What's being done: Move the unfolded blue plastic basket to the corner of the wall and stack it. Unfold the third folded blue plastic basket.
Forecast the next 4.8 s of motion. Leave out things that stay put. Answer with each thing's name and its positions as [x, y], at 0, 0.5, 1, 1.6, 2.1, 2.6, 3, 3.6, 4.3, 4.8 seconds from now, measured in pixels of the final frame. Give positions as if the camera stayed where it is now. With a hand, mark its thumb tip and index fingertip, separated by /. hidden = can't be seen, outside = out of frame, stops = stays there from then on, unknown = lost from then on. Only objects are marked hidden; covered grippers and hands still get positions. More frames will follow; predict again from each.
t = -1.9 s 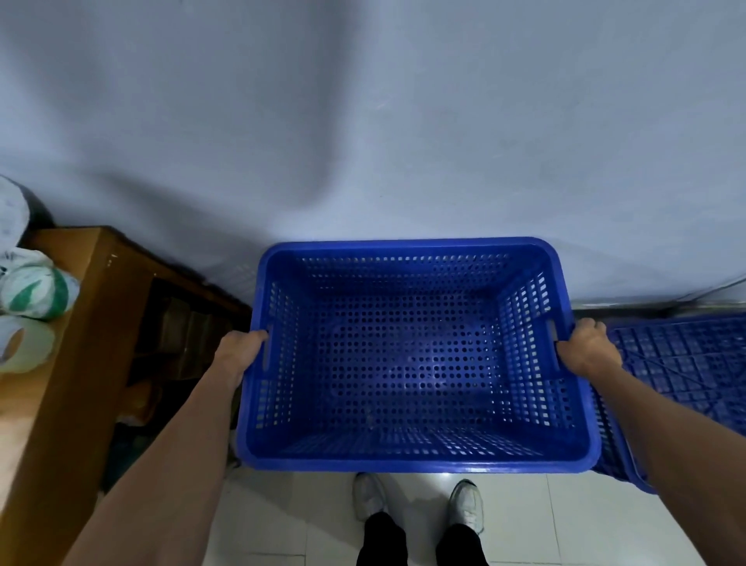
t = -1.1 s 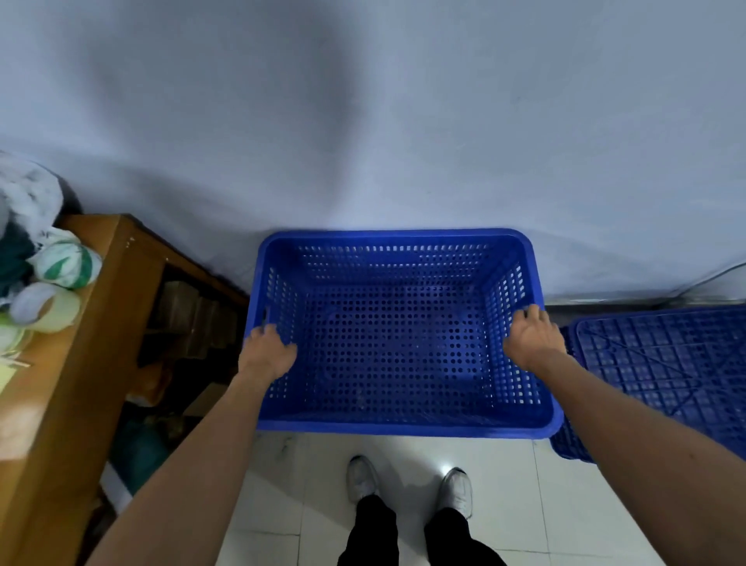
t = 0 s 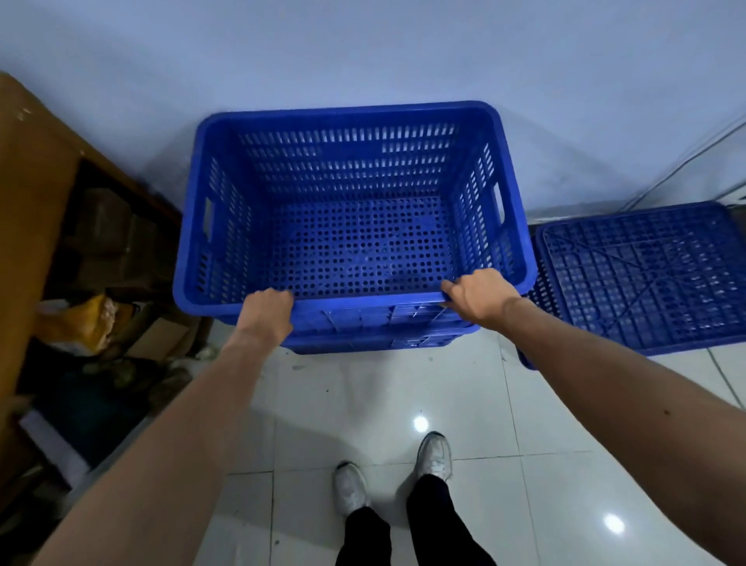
blue perforated plastic basket: [353, 228] [364, 232] [370, 234] [471, 270] stops
blue perforated plastic basket: [641, 284] [641, 284] [641, 284] [641, 284] [641, 284] [641, 284] [641, 284] [641, 284] [639, 293] [684, 380]
left hand: [279, 315]/[281, 306] [293, 325]/[300, 314] [305, 337]/[307, 295] [367, 369]/[362, 320] [624, 415]/[598, 367] outside outside [614, 241]/[610, 229] [589, 252]/[583, 238] [633, 330]/[627, 311]
right hand: [441, 295]/[450, 281] [456, 306]/[467, 293] [458, 306]/[466, 289] [573, 394]/[571, 375] outside outside outside [680, 339]/[678, 352] [670, 358]/[668, 365] [745, 471]/[717, 483]

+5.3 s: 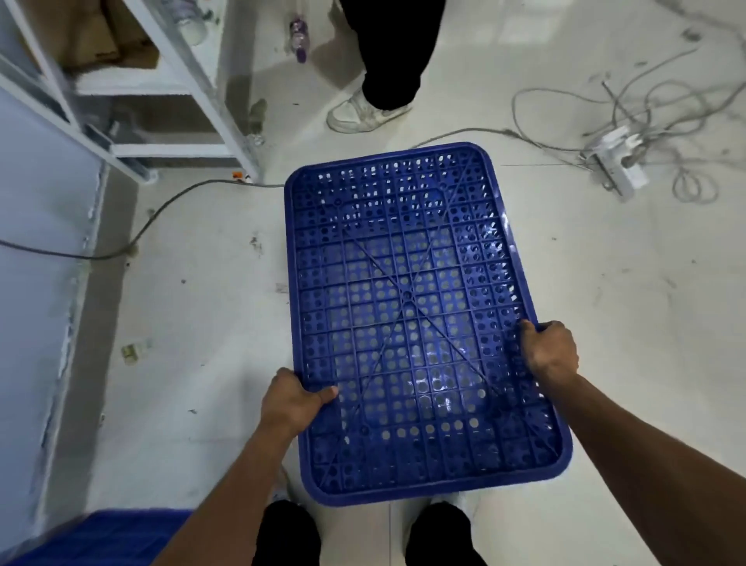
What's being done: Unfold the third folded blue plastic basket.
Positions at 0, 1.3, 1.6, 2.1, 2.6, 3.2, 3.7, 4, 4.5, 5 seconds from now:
blue perforated plastic basket: [414, 315] [436, 317] [439, 316] [465, 307] [439, 311] [366, 321] [315, 321] [312, 322] [323, 324] [397, 322]
left hand: [343, 387]/[315, 387] [344, 366]/[332, 359] [342, 367]/[329, 354] [399, 339]/[357, 323] [474, 325]/[469, 317] [307, 345]/[286, 338] [208, 361]/[197, 365] [208, 362]/[199, 361] [215, 370]/[211, 354] [293, 364]/[294, 352]
right hand: [526, 319]/[537, 334] [547, 348]/[566, 335] [559, 348]/[568, 343] [589, 346]/[603, 345] [497, 369]/[526, 362] [400, 357]/[418, 335] [374, 347]/[402, 357] [370, 329]/[382, 339] [374, 308]/[404, 320] [466, 304]/[481, 333]

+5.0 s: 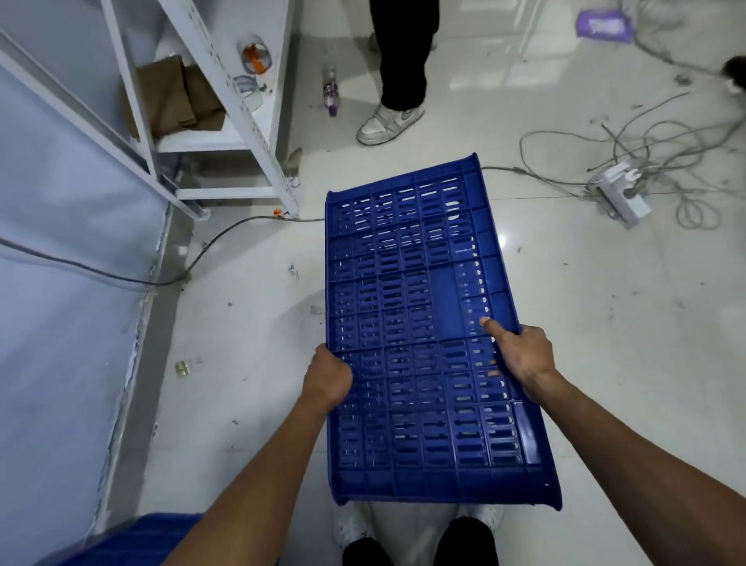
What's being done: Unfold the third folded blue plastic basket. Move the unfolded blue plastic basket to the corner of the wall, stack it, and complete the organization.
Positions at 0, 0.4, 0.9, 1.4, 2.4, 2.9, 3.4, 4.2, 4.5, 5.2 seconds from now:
blue perforated plastic basket: [425, 333] [459, 327] [423, 328] [375, 339] [362, 332] [365, 333] [368, 334] [369, 335] [386, 316] hidden
left hand: [340, 366]/[339, 357] [395, 381]/[371, 353] [399, 338]/[402, 334] [304, 358]/[297, 357] [286, 298]/[280, 295] [339, 239]/[339, 218] [339, 221]/[338, 198] [273, 185]/[268, 175] [168, 141]/[164, 134] unknown
right hand: [483, 314]/[497, 340] [516, 313]/[536, 347] [433, 329]/[450, 362] [305, 391]/[306, 401] [384, 475]/[380, 478] unknown

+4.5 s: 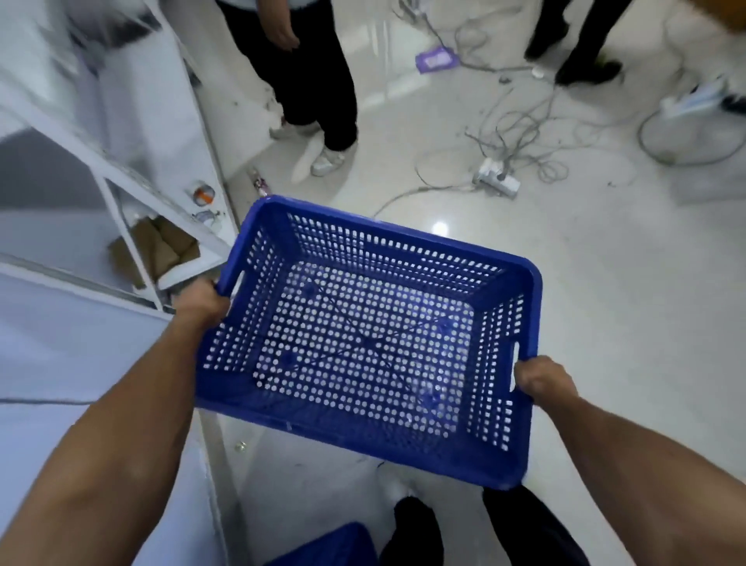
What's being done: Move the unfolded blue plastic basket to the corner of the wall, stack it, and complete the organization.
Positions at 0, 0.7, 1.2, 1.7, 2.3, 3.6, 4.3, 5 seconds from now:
blue perforated plastic basket: [371, 338] [380, 443] outside hidden hidden outside hidden hidden
left hand: [226, 301]/[218, 296] outside unknown
right hand: [522, 370]/[527, 376] [497, 218]/[512, 218] [293, 451]/[330, 419] outside outside outside unknown

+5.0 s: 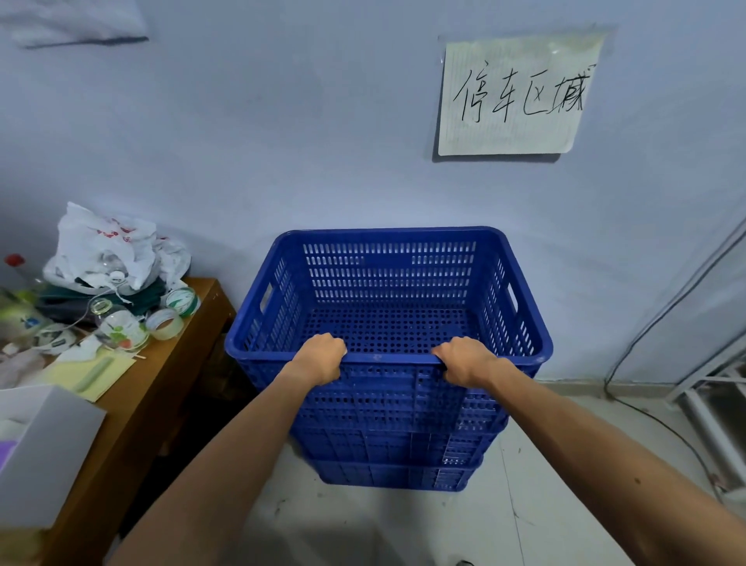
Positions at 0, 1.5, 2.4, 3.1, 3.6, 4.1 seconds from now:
left hand: [331, 364]/[332, 366] [337, 355]/[336, 357] [336, 361]/[333, 366] [338, 360]/[335, 356] [333, 360]/[335, 360] [344, 381]/[345, 348]
right hand: [450, 368]/[446, 368] [442, 360]/[437, 346] [442, 363]/[438, 345] [438, 365]/[439, 350] [437, 367]/[440, 352] [441, 370]/[449, 350]

